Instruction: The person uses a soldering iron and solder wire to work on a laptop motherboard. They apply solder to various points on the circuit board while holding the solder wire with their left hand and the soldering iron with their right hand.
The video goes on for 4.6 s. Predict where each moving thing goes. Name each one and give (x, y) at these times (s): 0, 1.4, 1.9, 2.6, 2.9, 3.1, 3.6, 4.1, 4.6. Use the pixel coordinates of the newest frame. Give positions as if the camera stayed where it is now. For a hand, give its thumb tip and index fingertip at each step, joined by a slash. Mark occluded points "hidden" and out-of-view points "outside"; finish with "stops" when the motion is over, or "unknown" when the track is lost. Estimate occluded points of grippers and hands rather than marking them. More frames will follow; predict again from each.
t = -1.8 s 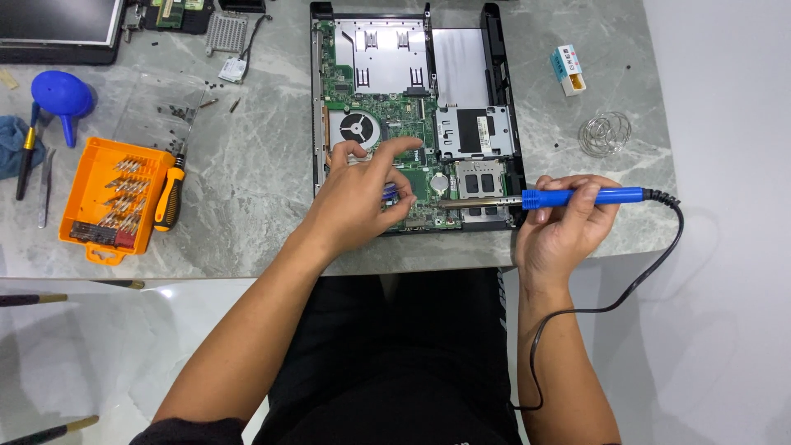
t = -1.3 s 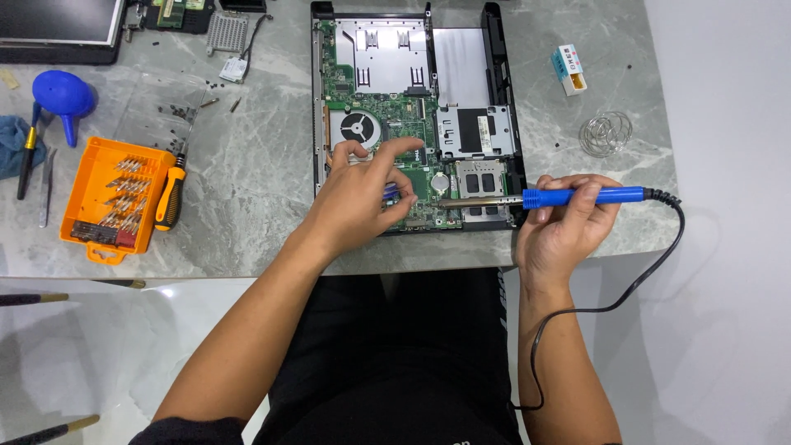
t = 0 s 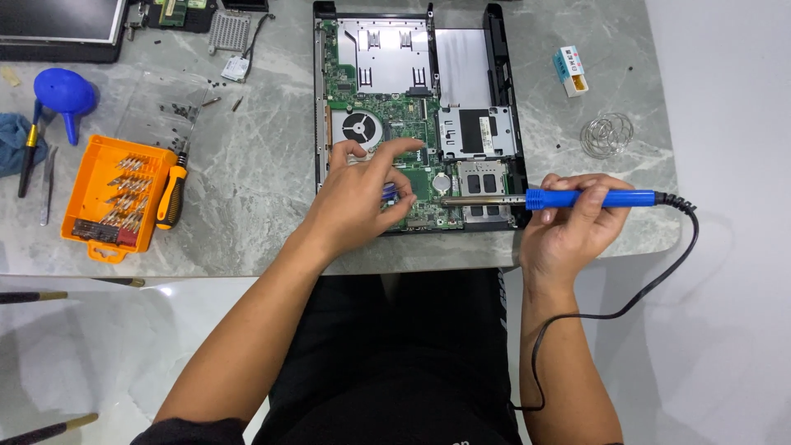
blue-handled soldering iron: (541, 199) (513, 182) (507, 171) (504, 172) stops
right hand: (609, 183)/(592, 190) (534, 165)/(543, 145) (534, 158)/(550, 92) (531, 161)/(544, 91) (526, 158)/(540, 92) (525, 159)/(536, 92) (516, 156)/(536, 98) (521, 161)/(537, 117) (518, 158)/(536, 122)

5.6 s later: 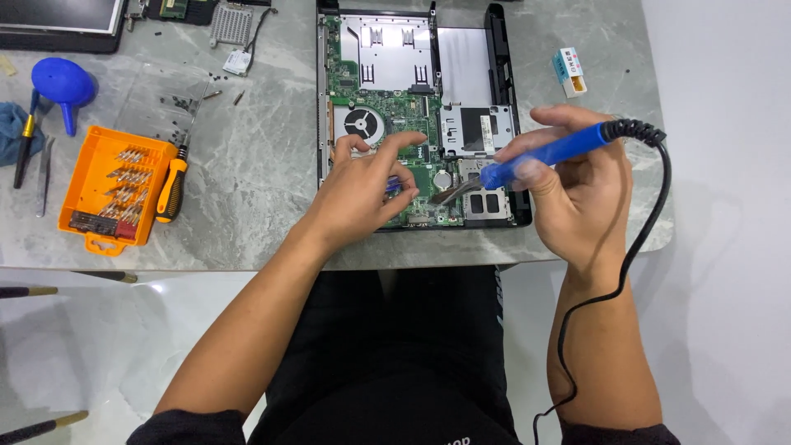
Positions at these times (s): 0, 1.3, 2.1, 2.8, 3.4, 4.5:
blue-handled soldering iron: (504, 172) (506, 172) (511, 171) (513, 172) (551, 178) (539, 178)
right hand: (523, 158)/(542, 120) (527, 157)/(544, 122) (534, 156)/(553, 129) (533, 159)/(553, 141) (615, 162)/(608, 154) (595, 155)/(594, 155)

